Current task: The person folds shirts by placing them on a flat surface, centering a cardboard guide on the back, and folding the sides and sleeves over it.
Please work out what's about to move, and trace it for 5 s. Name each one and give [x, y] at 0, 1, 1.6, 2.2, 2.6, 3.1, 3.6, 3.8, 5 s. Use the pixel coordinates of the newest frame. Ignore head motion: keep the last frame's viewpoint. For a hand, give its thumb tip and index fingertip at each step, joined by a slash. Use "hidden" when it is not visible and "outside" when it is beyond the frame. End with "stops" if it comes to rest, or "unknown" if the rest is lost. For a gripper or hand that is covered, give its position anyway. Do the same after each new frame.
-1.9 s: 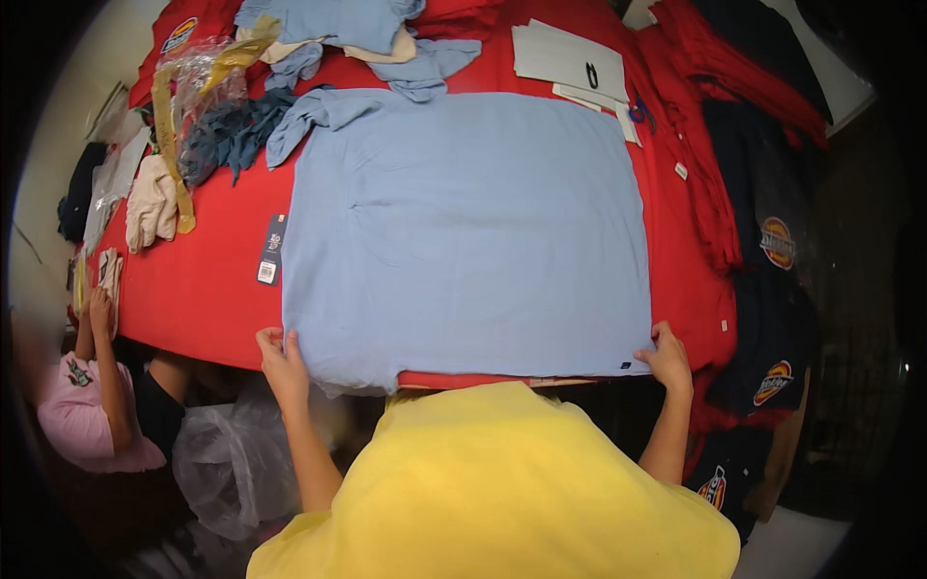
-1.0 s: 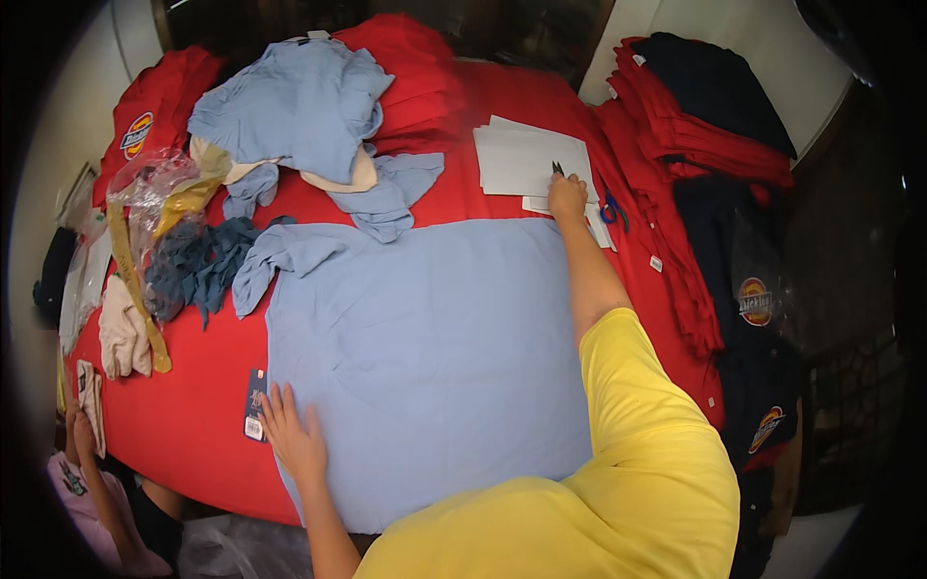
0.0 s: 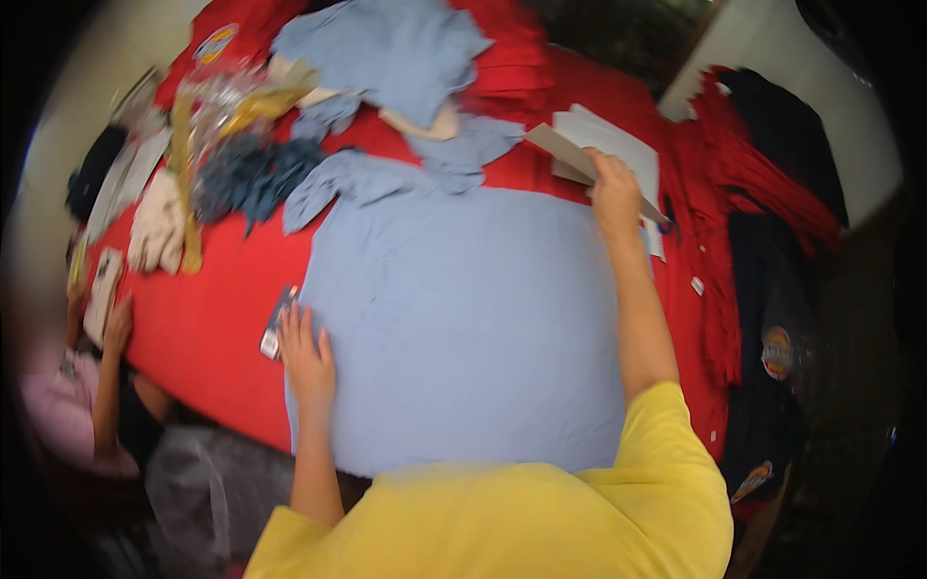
light blue shirt with hang tag: [461, 326] [461, 326] [476, 332] [471, 336] [466, 342] [479, 358] [486, 370] [477, 365] [473, 365]
cardboard folding guide sheet: [587, 166] [381, 308] [377, 305] [377, 302] [427, 338] stops
left hand: [323, 335]/[306, 309] [367, 308]/[353, 279] [379, 306]/[355, 274] [372, 316]/[348, 277] [336, 307]/[317, 271] [346, 305]/[366, 294] [344, 317]/[357, 297] [348, 327]/[358, 299] [353, 327]/[356, 305]
right hand: [598, 171]/[590, 151] [382, 242]/[371, 229] [402, 167]/[408, 159] [373, 200]/[378, 195] [335, 317]/[331, 280] [614, 268]/[613, 248] [652, 355]/[657, 334] [611, 318]/[628, 294] [457, 426]/[458, 401]

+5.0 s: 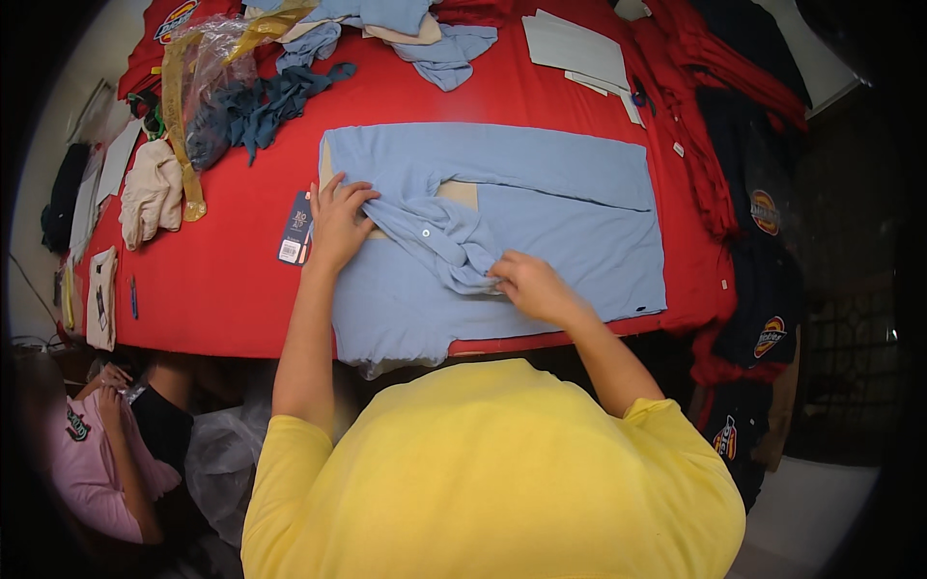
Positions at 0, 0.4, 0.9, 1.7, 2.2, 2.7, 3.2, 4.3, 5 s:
light blue shirt with hang tag: [492, 232] [489, 233] [483, 229] [492, 191] [488, 193] [471, 192] [463, 186] [510, 181] [510, 181]
left hand: [372, 219]/[371, 197] [379, 219]/[372, 176] [359, 164]/[368, 189] [362, 172]/[356, 159] [338, 171]/[329, 167] [341, 175]/[339, 163] [351, 186]/[346, 165] [455, 191]/[442, 161] [455, 189]/[439, 160]
right hand: [496, 282]/[491, 258] [531, 215]/[540, 208] [418, 344]/[415, 339] [648, 260]/[649, 250] [639, 154]/[647, 154] [531, 102]/[519, 89] [401, 69]/[396, 60] [634, 176]/[631, 163] [668, 171]/[664, 172]

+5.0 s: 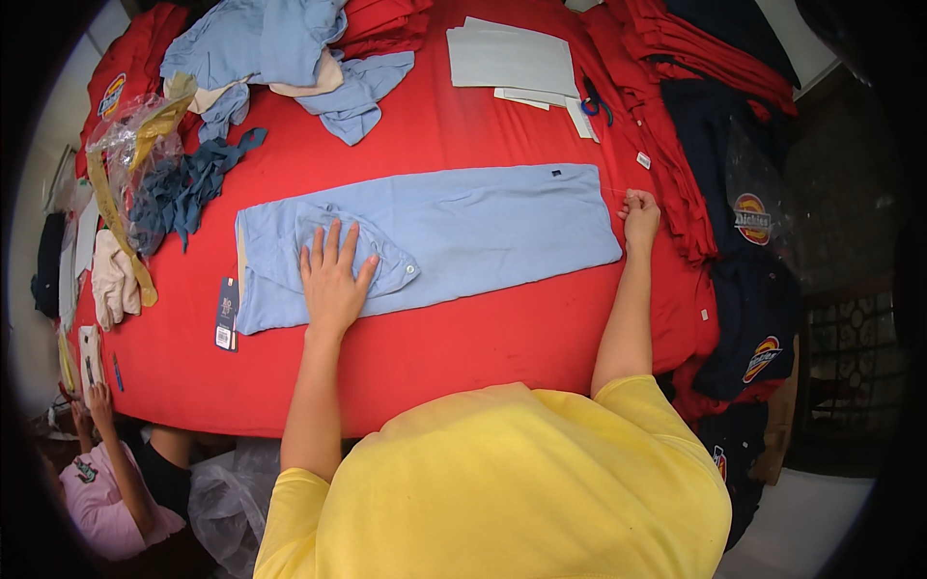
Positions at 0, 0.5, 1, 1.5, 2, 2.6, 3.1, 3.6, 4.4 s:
light blue shirt with hang tag: [432, 239] [428, 235] [436, 235] [442, 235] [442, 237] [438, 236] [436, 233] [421, 240] [376, 249]
black thread snips: [589, 88] [589, 88] [589, 88] [603, 88] [594, 193] [597, 162] [582, 112] stops
left hand: [371, 258]/[352, 228] [572, 196]/[579, 184] [571, 189]/[572, 202] [564, 180]/[569, 192] [565, 177]/[572, 189] [594, 237]/[593, 232] [567, 285]/[562, 287] [340, 387]/[330, 380] [386, 269]/[384, 250]
right hand: [633, 190]/[628, 191] [598, 181]/[598, 179] [596, 96]/[591, 87] [600, 99]/[602, 92] [592, 207]/[599, 196] [583, 171]/[595, 169] [589, 111]/[604, 108] [597, 213]/[609, 204] [527, 219]/[515, 208]

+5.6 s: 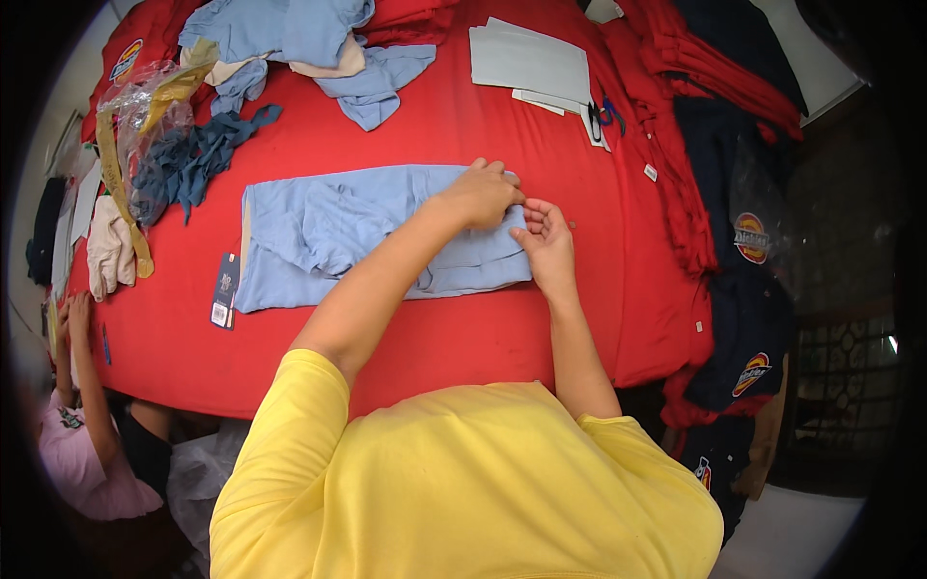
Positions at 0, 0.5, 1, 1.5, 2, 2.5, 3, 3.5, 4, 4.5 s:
light blue shirt with hang tag: [384, 234] [376, 234] [378, 235] [343, 233] [326, 234] [319, 239] [327, 250] [365, 226] [374, 226] [386, 211]
cardboard folding guide sheet: [246, 224] [246, 224] [246, 224] [246, 224] [246, 224] [246, 224] [246, 218] [331, 295] [343, 298] [393, 289]
left hand: [496, 206]/[516, 199] [489, 179]/[497, 169] [478, 291]/[473, 252] [434, 220]/[425, 196] [260, 274]/[248, 267] [261, 237]/[245, 247] [255, 239]/[250, 250] [323, 273]/[318, 288] [309, 258]/[292, 258] [344, 273]/[339, 278]
right hand: [513, 227]/[527, 201] [501, 250]/[502, 259] [517, 248]/[531, 220] [518, 244]/[522, 214] [400, 253]/[392, 238] [375, 242]/[379, 241] [375, 289]/[387, 277] [399, 216]/[394, 184] [351, 210]/[363, 164] [387, 166]/[390, 137]

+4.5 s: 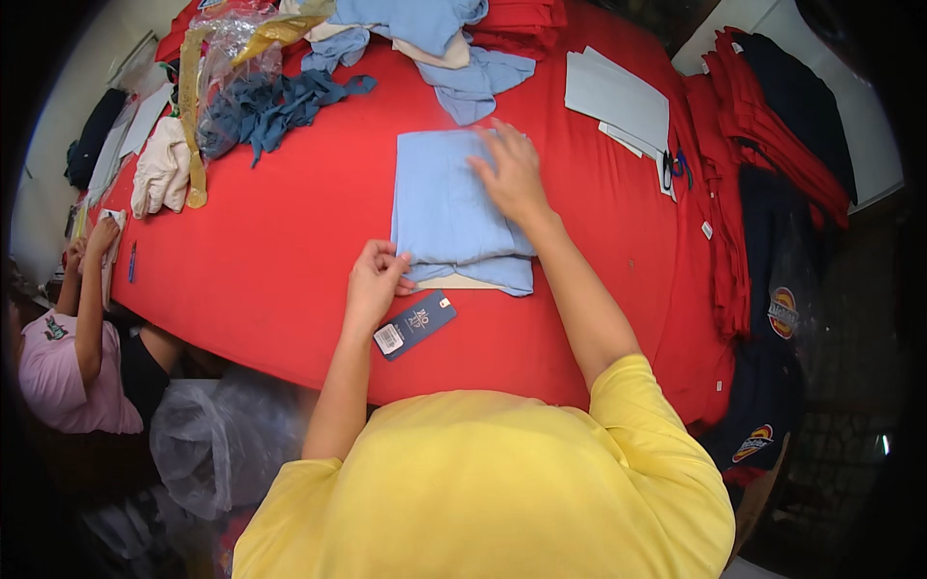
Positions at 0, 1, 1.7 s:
left hand: [408, 255]/[401, 258] [406, 257]/[402, 265] [400, 258]/[380, 256]
right hand: [475, 164]/[483, 138] [510, 263]/[527, 278] [517, 264]/[542, 257]

